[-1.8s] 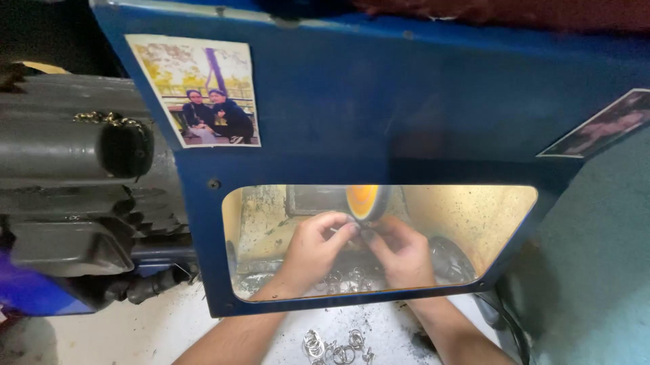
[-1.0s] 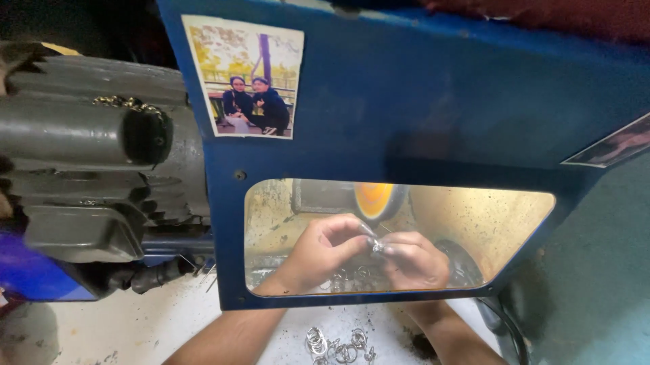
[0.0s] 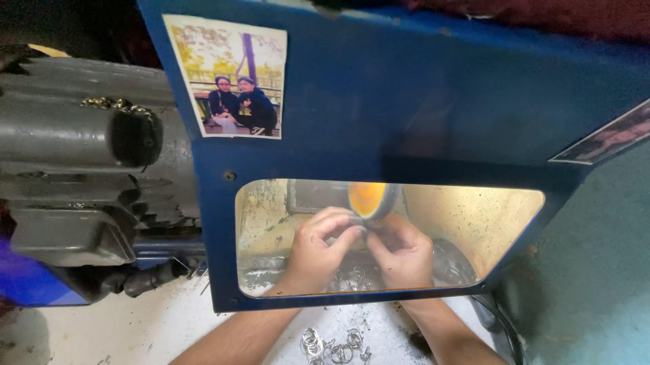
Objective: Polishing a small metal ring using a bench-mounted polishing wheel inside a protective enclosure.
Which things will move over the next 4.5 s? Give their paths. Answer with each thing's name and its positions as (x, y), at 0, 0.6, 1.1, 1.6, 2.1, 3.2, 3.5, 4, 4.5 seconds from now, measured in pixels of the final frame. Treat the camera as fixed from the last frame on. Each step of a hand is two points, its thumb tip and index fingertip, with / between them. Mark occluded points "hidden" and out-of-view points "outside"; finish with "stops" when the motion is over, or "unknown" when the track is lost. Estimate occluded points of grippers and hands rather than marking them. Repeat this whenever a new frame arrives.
small silver ring: (365, 227) (380, 242) (365, 228) (366, 229) hidden hidden hidden hidden hidden
left hand: (362, 228)/(364, 221) (375, 249)/(374, 238) (363, 231)/(364, 229) (361, 226)/(362, 232) (340, 220)/(345, 218) (334, 211)/(344, 208) stops
right hand: (363, 231)/(369, 224) (391, 263)/(381, 245) (364, 235)/(366, 227) (360, 231)/(362, 231) (362, 265)/(357, 257) (331, 327)/(310, 325) (333, 312)/(329, 300) (345, 320)/(345, 315) (343, 344)/(333, 344)

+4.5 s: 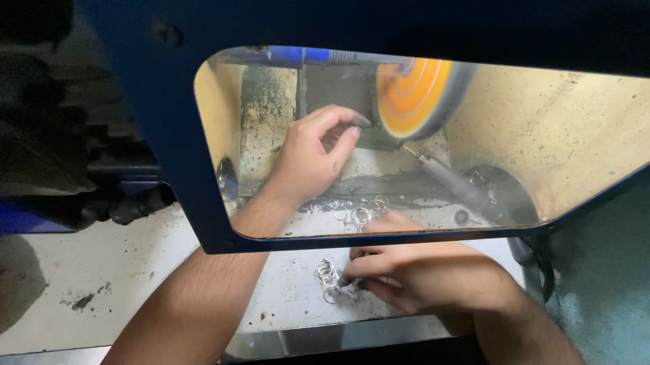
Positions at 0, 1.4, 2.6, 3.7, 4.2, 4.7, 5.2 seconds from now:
small silver ring: hidden (393, 154) (390, 151) (386, 146) (383, 139) (382, 144) (357, 121)
left hand: (356, 130)/(368, 124) (387, 159)/(382, 144) (387, 149)/(385, 145) (381, 139)/(381, 137) (385, 139)/(385, 142) (381, 145)/(379, 145) (355, 122)/(359, 126)
right hand: (362, 281)/(351, 281) (389, 160)/(395, 136) (389, 158)/(392, 142) (377, 157)/(381, 156) (385, 144)/(376, 143) (381, 159)/(378, 148) (381, 161)/(373, 138)

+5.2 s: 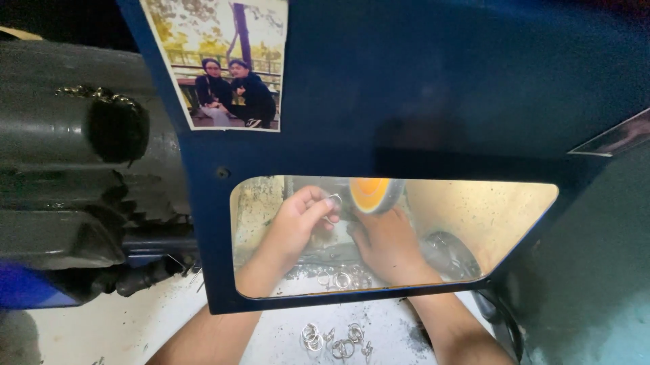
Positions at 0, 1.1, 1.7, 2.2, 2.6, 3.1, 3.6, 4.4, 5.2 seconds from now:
small silver ring: (334, 200) (326, 195) (328, 199) (347, 210) (358, 216) (357, 213) (368, 229) (360, 217) (362, 221)
green polishing compound bar: hidden (373, 229) (393, 218) (359, 232) hidden hidden hidden hidden hidden
left hand: (332, 201)/(336, 203) (322, 197)/(326, 197) (326, 199)/(328, 199) (345, 209)/(346, 211) (361, 219)/(364, 223) (361, 219)/(360, 223) (367, 244)/(362, 218) (365, 220)/(358, 214) (366, 225)/(361, 216)
right hand: (356, 231)/(349, 212) (359, 249)/(360, 214) (375, 223)/(395, 208) (353, 231)/(357, 217) (369, 221)/(360, 231) (363, 214)/(358, 215) (375, 233)/(374, 224) (362, 215)/(357, 222) (364, 222)/(358, 226)

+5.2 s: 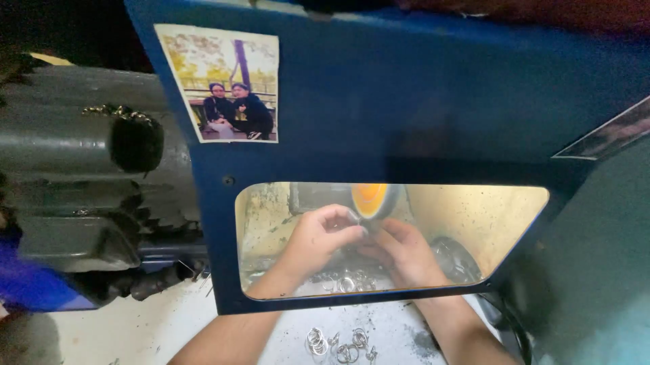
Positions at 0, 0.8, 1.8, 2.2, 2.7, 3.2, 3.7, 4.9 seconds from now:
small silver ring: (364, 225) (365, 226) (363, 223) (366, 228) (369, 240) (364, 223) (369, 239) (366, 226)
left hand: (368, 229)/(362, 220) (366, 229)/(362, 224) (365, 224)/(367, 226) (369, 225)/(370, 227) (367, 241)/(363, 236) (365, 227)/(367, 228) (367, 242)/(365, 233) (364, 230)/(361, 230)
right hand: (365, 226)/(360, 230) (366, 228)/(362, 237) (363, 228)/(362, 227) (365, 228)/(365, 225) (369, 246)/(367, 241) (367, 232)/(364, 228) (365, 244)/(364, 230) (363, 228)/(361, 233)

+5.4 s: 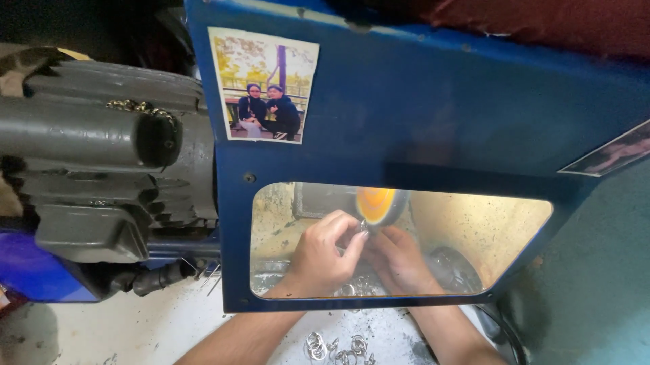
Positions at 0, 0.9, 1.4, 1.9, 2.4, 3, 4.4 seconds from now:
small silver ring: (364, 226) (364, 231) (367, 245) (363, 240) (366, 230) stops
right hand: (359, 232)/(370, 238) (370, 236)/(362, 233) (363, 250)/(366, 241) (364, 244)/(364, 232) (363, 232)/(361, 235) (356, 243)/(358, 237) (365, 234)/(359, 232)

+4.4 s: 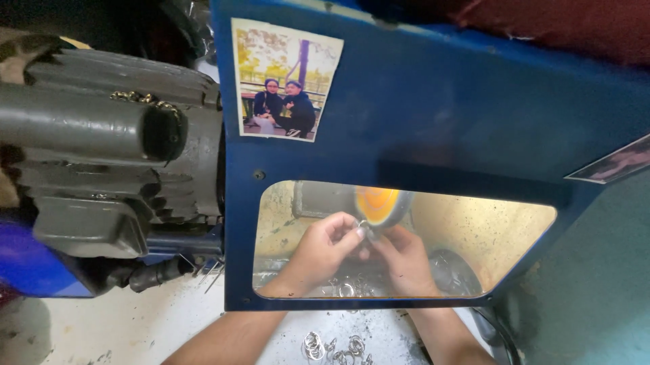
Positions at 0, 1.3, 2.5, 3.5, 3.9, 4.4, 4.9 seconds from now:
small silver ring: (365, 226) (364, 226) (362, 223) (362, 231) (368, 233) (373, 243) (373, 231)
left hand: (365, 230)/(367, 240) (370, 235)/(363, 226) (371, 230)/(369, 225) (364, 235)/(363, 231) (367, 230)/(367, 235) (370, 246)/(366, 237) (373, 235)/(373, 237)
right hand: (366, 232)/(361, 231) (369, 229)/(364, 236) (367, 225)/(361, 229) (368, 229)/(363, 227) (370, 235)/(367, 233) (369, 249)/(368, 242) (371, 239)/(370, 240)

